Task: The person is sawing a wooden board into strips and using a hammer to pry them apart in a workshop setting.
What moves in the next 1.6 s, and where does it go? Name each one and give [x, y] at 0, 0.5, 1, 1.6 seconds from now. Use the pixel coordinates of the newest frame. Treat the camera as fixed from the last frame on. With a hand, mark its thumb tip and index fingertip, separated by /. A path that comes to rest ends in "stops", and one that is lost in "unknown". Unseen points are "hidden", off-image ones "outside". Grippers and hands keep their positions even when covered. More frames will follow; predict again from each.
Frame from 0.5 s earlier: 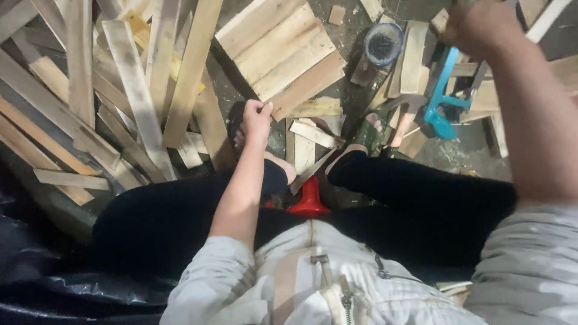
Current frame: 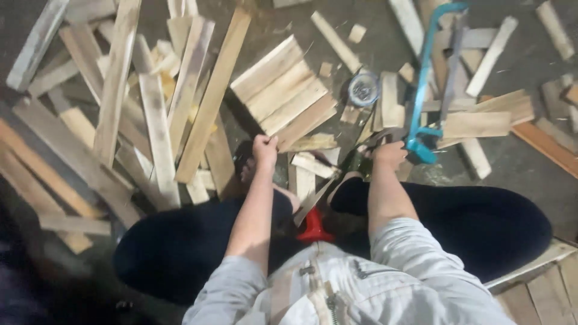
claw hammer with wooden handle: [387, 144] [391, 140] [330, 117] [298, 144]
right hand: [386, 145]/[397, 145] [390, 142]/[395, 147] [332, 123]/[330, 119] [302, 151]/[306, 148]

